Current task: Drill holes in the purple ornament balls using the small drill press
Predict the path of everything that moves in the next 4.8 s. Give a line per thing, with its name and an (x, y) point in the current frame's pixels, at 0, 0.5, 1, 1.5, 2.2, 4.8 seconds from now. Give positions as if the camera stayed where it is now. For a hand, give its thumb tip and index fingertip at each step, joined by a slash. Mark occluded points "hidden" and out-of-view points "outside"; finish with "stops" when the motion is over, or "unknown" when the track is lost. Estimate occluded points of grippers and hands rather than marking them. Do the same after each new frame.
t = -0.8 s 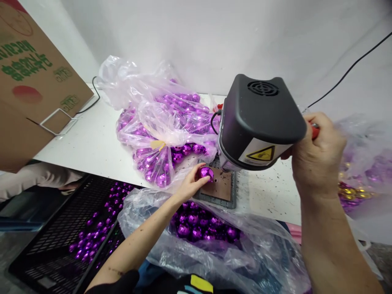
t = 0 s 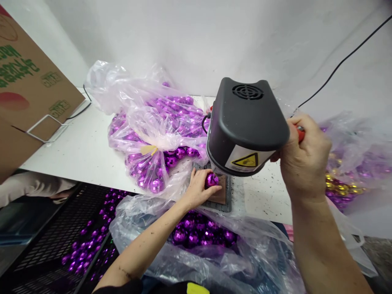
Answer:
drill press lever with red handle: (299, 134) (300, 138) (282, 196) (268, 205) (276, 202) hidden
left hand: (218, 186)/(215, 172) (217, 187)/(215, 177) (218, 187)/(217, 176) (219, 190)/(218, 179) (218, 189)/(217, 176) (171, 173)/(182, 166)
right hand: (280, 119)/(274, 133) (280, 130)/(275, 137) (263, 189)/(264, 181) (253, 196)/(251, 193) (257, 190)/(257, 186) unknown

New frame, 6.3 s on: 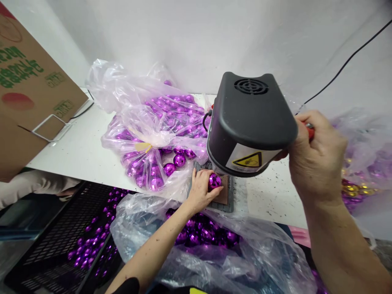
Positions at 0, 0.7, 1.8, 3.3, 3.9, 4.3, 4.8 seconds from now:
drill press lever with red handle: (309, 132) (279, 206) hidden (307, 133) (308, 132) (308, 132) (303, 173)
purple ornament ball: (179, 160) (179, 160) (179, 160) (192, 185) (213, 181) stops
left hand: (220, 186)/(216, 174) (219, 186)/(217, 175) (220, 188)/(217, 175) (195, 183)/(196, 172) (217, 188)/(217, 174) stops
right hand: (287, 115)/(278, 131) (262, 195)/(261, 187) unknown

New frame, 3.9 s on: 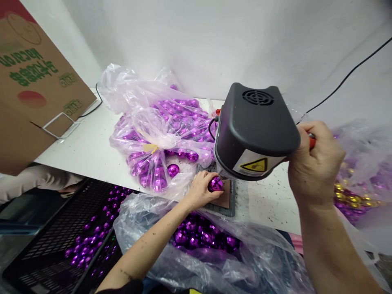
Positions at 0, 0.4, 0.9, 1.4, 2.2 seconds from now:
drill press lever with red handle: (311, 141) (310, 141) (305, 179) (281, 209) (284, 209)
right hand: (292, 125)/(284, 138) (295, 125)/(285, 138) (287, 168)/(284, 162) (263, 199)/(264, 194) (265, 194)/(262, 190)

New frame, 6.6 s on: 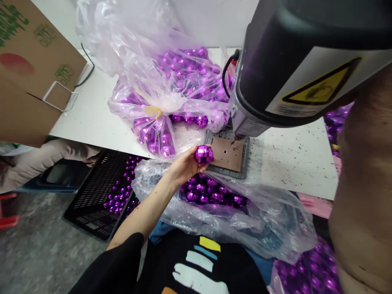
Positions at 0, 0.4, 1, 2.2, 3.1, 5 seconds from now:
drill press lever with red handle: hidden outside outside outside (361, 142) (365, 140)
purple ornament ball: (204, 154) (208, 150) (209, 146) (228, 145) (229, 149) (229, 149)
left hand: (199, 145)/(210, 148) (204, 145)/(211, 143) (210, 144)/(212, 140) (233, 149)/(230, 139) (234, 155)/(232, 140) (235, 155)/(232, 139)

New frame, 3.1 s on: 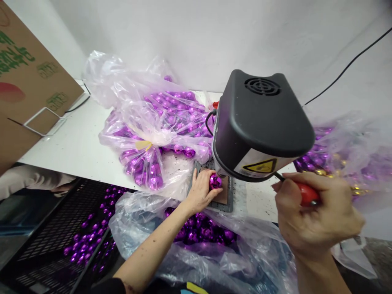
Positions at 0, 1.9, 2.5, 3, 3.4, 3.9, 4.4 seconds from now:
drill press lever with red handle: (304, 194) (308, 190) (316, 137) stops
purple ornament ball: (190, 153) (190, 153) (190, 153) (190, 153) (193, 182) (210, 180) (215, 182)
left hand: (220, 188)/(217, 172) (221, 188)/(218, 172) (202, 236)/(207, 206) (191, 157)/(193, 150) (191, 175)/(196, 175) (215, 187)/(212, 171) (222, 191)/(217, 173)
right hand: (279, 179)/(284, 176) (285, 180)/(279, 172) (293, 123)/(290, 133) (291, 122)/(285, 131) (293, 119)/(288, 131) (294, 119)/(287, 133) (296, 120)/(289, 134)

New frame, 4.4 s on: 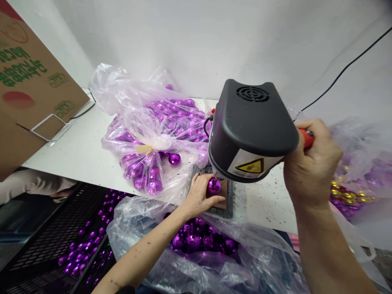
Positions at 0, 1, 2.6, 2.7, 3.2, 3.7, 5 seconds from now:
purple ornament ball: (214, 186) (192, 191) (213, 188) (213, 186) (207, 181) (208, 181) (214, 186)
left hand: (221, 195)/(216, 177) (203, 197)/(191, 179) (219, 195)/(216, 179) (218, 193)/(214, 177) (212, 186)/(209, 175) (210, 186)/(208, 174) (219, 191)/(216, 176)

